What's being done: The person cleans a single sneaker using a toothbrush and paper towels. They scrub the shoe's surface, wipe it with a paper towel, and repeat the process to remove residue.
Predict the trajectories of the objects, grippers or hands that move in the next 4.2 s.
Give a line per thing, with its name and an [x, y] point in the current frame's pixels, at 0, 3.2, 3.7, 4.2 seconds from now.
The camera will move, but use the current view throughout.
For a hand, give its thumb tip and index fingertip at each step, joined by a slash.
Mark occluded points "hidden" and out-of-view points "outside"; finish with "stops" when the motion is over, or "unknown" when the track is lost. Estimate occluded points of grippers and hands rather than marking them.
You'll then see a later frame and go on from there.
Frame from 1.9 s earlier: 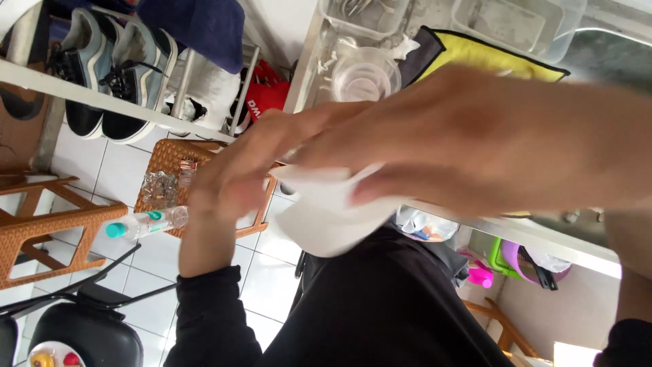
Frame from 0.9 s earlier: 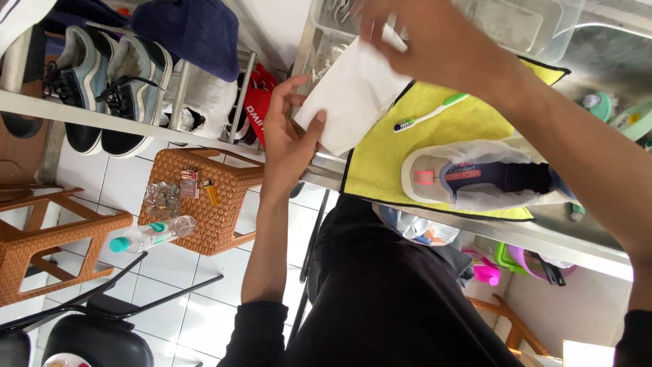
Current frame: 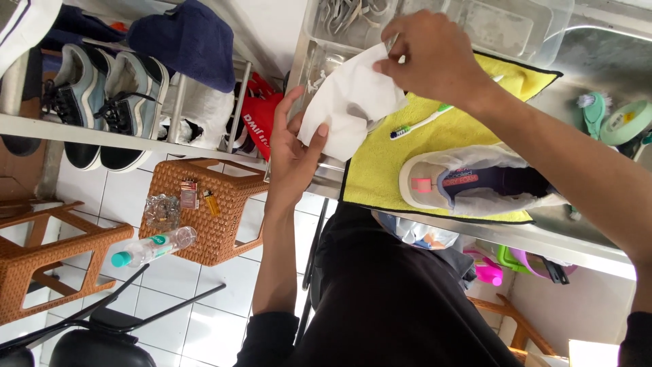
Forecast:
white paper towel: [351, 99] [376, 46] [392, 52] [387, 52]
left hand: [326, 125]/[303, 89] [314, 65]/[312, 49] [350, 94]/[340, 73] [336, 90]/[340, 37]

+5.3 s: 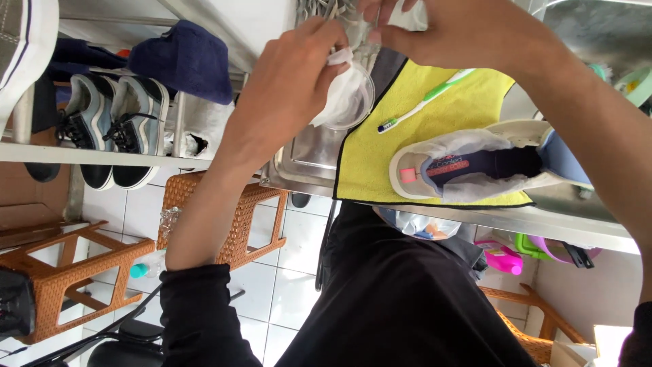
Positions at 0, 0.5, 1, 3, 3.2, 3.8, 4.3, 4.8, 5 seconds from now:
white paper towel: [343, 87] [365, 18] [373, 41] [339, 32] [330, 52] [315, 57] [523, 29] outside outside
beige sneaker with blue lining: [494, 163] [494, 163] [494, 163] [494, 163] [494, 163] [516, 162] [514, 160] [518, 162] [523, 161]
left hand: [340, 64]/[343, 52] outside outside [316, 0]/outside [309, 6]/outside [295, 17]/[286, 4] outside outside outside

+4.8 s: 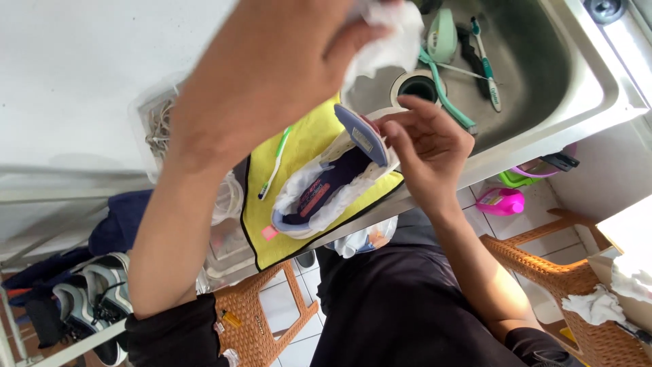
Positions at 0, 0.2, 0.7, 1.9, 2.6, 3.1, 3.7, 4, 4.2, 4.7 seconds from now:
white paper towel: [387, 41] [404, 75] [402, 76] [398, 94] [409, 98] [418, 107] [422, 101] [418, 78] [428, 74] [438, 52]
left hand: [395, 35]/[396, 24] [404, 54]/[401, 46] [386, 45]/[384, 43] [367, 75]/[364, 61] [364, 104]/[359, 70] [357, 105]/[361, 71] [364, 79]/[371, 64] [383, 54]/[387, 52] [393, 45]/[394, 44] [399, 9]/[403, 3]
right hand: [391, 123]/[399, 101] [380, 123]/[465, 69] [391, 116]/[406, 116] [404, 128]/[452, 99] [416, 138]/[472, 95] [419, 142]/[457, 111] [445, 125]/[468, 98] [459, 98]/[470, 74] [467, 85]/[477, 62] [501, 62]/[512, 35]

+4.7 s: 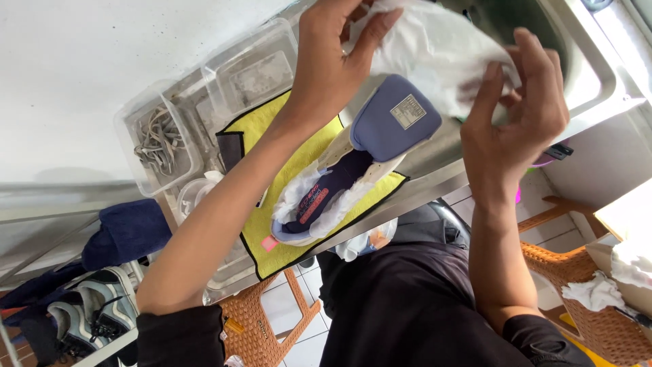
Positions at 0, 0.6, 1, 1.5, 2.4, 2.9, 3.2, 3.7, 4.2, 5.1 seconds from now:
white paper towel: [438, 53] [414, 104] [399, 119] [398, 123] [403, 118] [401, 121] [399, 121] [386, 126] [378, 129] [337, 162]
beige sneaker with blue lining: [348, 168] [348, 168] [348, 168] [348, 168] [351, 170] [349, 168] [350, 170] [349, 169] [349, 173] [335, 176]
left hand: [396, 9]/[401, 2] [391, 44]/[397, 26] [384, 80]/[395, 52] [385, 83]/[388, 69] [394, 107]/[394, 82] [388, 108]/[388, 82] [388, 107]/[397, 99] [370, 120]/[379, 110] [373, 120]/[380, 105] [300, 128]/[348, 119]
right hand: [504, 61]/[515, 32] [476, 120]/[490, 97] [443, 146]/[458, 119] [440, 141]/[449, 121] [394, 161]/[394, 154] [403, 214]/[436, 160] [405, 204]/[445, 156] [395, 153]/[433, 122] [395, 136]/[405, 115] [343, 211]/[341, 178]

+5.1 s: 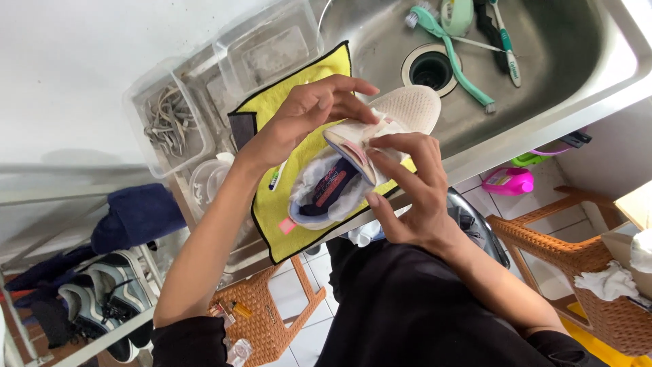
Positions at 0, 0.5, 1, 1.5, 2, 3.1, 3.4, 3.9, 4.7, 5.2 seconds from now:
white paper towel: [365, 140] [381, 132] [381, 132] [388, 144] [381, 145] [383, 158] [377, 162] [376, 163] [365, 142] [365, 142]
beige sneaker with blue lining: [362, 155] [366, 149] [366, 149] [371, 154] [375, 151] [371, 165] [366, 169] [363, 167] [358, 156] [358, 156]
left hand: [330, 100]/[377, 94] [348, 97]/[384, 85] [322, 102]/[321, 108] [384, 95]/[382, 129] [387, 161]/[397, 105] [356, 136]/[378, 142] [358, 139]/[383, 136] [362, 126]/[386, 130] [280, 110]/[272, 127] [237, 185]/[242, 183]
right hand: [371, 191]/[367, 157] [444, 184]/[424, 129] [444, 135]/[447, 136] [423, 161]/[391, 137] [423, 163]/[383, 138] [427, 168]/[415, 144] [399, 181]/[390, 167] [407, 188]/[393, 156] [421, 148]/[430, 143] [288, 89]/[270, 101]

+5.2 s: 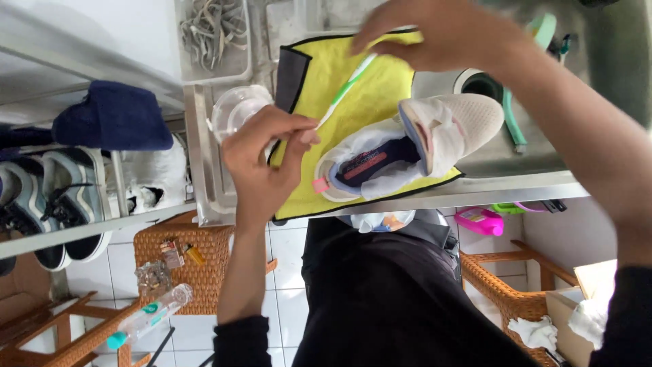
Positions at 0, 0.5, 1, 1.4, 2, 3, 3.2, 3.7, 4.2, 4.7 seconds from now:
white paper towel: [436, 133] [436, 133] [436, 133] [441, 136] [442, 139] [459, 134] [466, 130] [488, 118] [494, 109] [487, 110]
lime green and white toothbrush: [351, 80] [328, 106] [472, 108] [512, 217] [456, 164] [531, 144] [512, 149] [488, 177] [494, 187] [485, 159]
left hand: [313, 126]/[315, 126] [359, 175]/[380, 171] [470, 195]/[430, 85] [463, 172]/[442, 108] [464, 169]/[441, 122] [414, 150]/[485, 106] [451, 124]/[518, 75] [494, 106]/[548, 62] [511, 20]/[522, 90] [494, 33]/[509, 93]
right hand: [377, 49]/[352, 54] [350, 88]/[355, 92] [510, 116]/[490, 96] [500, 190]/[499, 170] [495, 188]/[494, 165] [540, 196]/[540, 169] [526, 194]/[518, 169] [508, 197]/[490, 177] [518, 204]/[508, 197] [511, 189]/[501, 174]

